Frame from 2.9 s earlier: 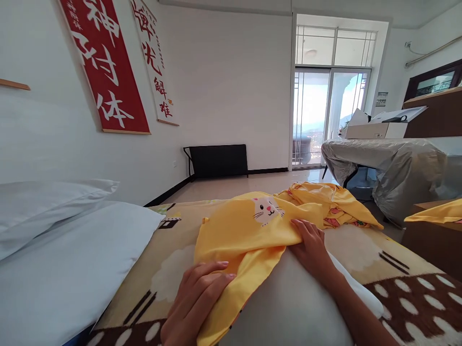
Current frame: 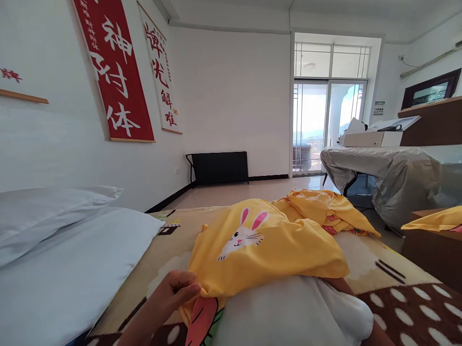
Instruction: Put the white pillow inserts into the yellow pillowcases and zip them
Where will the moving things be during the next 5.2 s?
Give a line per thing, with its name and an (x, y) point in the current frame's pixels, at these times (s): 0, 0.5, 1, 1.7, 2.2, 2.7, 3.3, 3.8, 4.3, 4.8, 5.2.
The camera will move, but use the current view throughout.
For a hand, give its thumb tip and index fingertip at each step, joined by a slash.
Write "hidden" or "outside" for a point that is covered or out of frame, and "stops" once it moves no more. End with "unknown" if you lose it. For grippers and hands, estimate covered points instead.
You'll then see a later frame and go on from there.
yellow rabbit-print pillowcase: (260, 248) (264, 245) (255, 243) (268, 243) (272, 221) (291, 237) (259, 210) (255, 217) (253, 220) (253, 220) (259, 223)
white pillow insert: (289, 312) (289, 312) (289, 312) (289, 312) (289, 312) (289, 312) (289, 312) (289, 312) (289, 325) (290, 345) (273, 302)
left hand: (200, 282)/(177, 299) (203, 277)/(186, 295) (242, 320)/(237, 259) (190, 281)/(197, 278) (192, 221)/(196, 217) (171, 233)/(175, 229) (192, 178)/(194, 185) (204, 215)/(199, 215) unknown

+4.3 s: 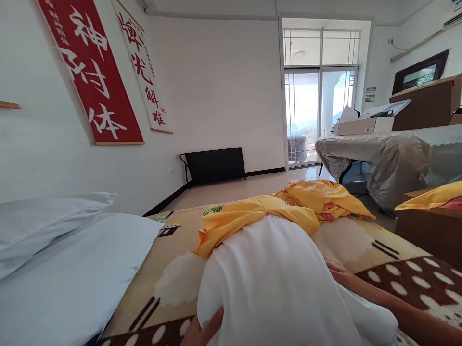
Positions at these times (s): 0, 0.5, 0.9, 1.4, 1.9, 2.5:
yellow rabbit-print pillowcase: (253, 210) (253, 210) (258, 218) (259, 217) (264, 223) (260, 227)
white pillow insert: (283, 305) (284, 310) (270, 286) (279, 300) (272, 306) (280, 313)

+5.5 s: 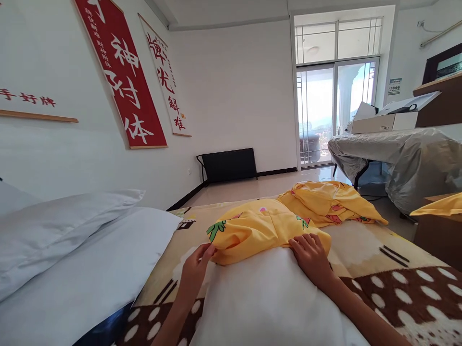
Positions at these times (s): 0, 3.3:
yellow rabbit-print pillowcase: (263, 229) (253, 227)
white pillow insert: (271, 303) (245, 267)
left hand: (215, 247)/(217, 250) (164, 249)/(175, 253)
right hand: (296, 244)/(290, 244) (321, 263)/(313, 271)

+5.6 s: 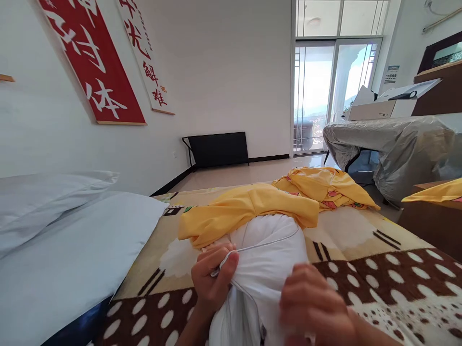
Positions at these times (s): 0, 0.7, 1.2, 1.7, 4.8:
yellow rabbit-print pillowcase: (245, 206) (245, 206) (245, 206) (245, 206) (262, 204)
white pillow insert: (263, 269) (254, 268) (247, 268) (249, 267) (260, 256)
left hand: (235, 253)/(222, 282) (273, 301)/(255, 321) (274, 302)/(260, 338) (278, 298)/(271, 341) (252, 218)/(249, 213)
right hand: outside/(264, 320) (279, 259)/(270, 266) (270, 316)/(238, 276) (262, 318)/(249, 324) (278, 229)/(275, 220)

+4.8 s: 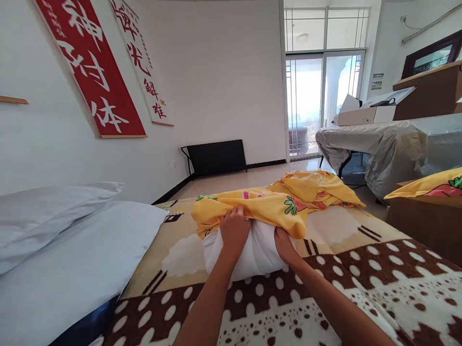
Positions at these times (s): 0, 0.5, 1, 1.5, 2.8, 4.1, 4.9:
yellow rabbit-print pillowcase: (253, 204) (257, 198) (262, 194) (261, 194) (203, 159) (223, 204) (215, 184)
white pillow insert: (253, 250) (254, 238) (261, 225) (262, 227) (268, 210) (273, 240) (256, 240)
left hand: (245, 217)/(243, 213) (256, 202)/(252, 204) (284, 225)/(288, 222) (244, 223)/(247, 212) (264, 144)/(275, 153) (272, 203)/(275, 204) unknown
right hand: (269, 226)/(267, 218) (244, 254)/(254, 226) (281, 220)/(279, 216) (271, 221)/(283, 208) (275, 219)/(312, 184) (278, 214)/(278, 204) (301, 208)/(298, 201)

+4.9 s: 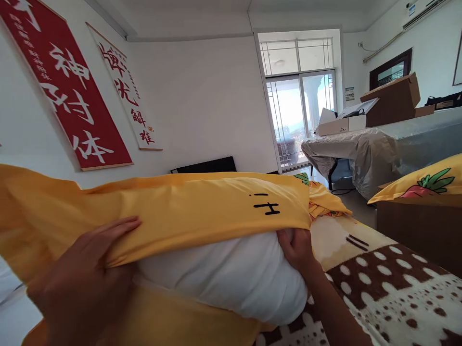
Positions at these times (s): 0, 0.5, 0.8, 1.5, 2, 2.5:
yellow rabbit-print pillowcase: (188, 216) (156, 302) (175, 300) (193, 289) (197, 291) (218, 288)
white pillow insert: (231, 274) (226, 277) (236, 263) (243, 238) (241, 238) (239, 232)
right hand: (277, 231)/(277, 222) (263, 240)/(266, 235) (268, 236)/(269, 227) (265, 258)/(258, 261) (258, 254)/(264, 264) (266, 247)/(285, 255)

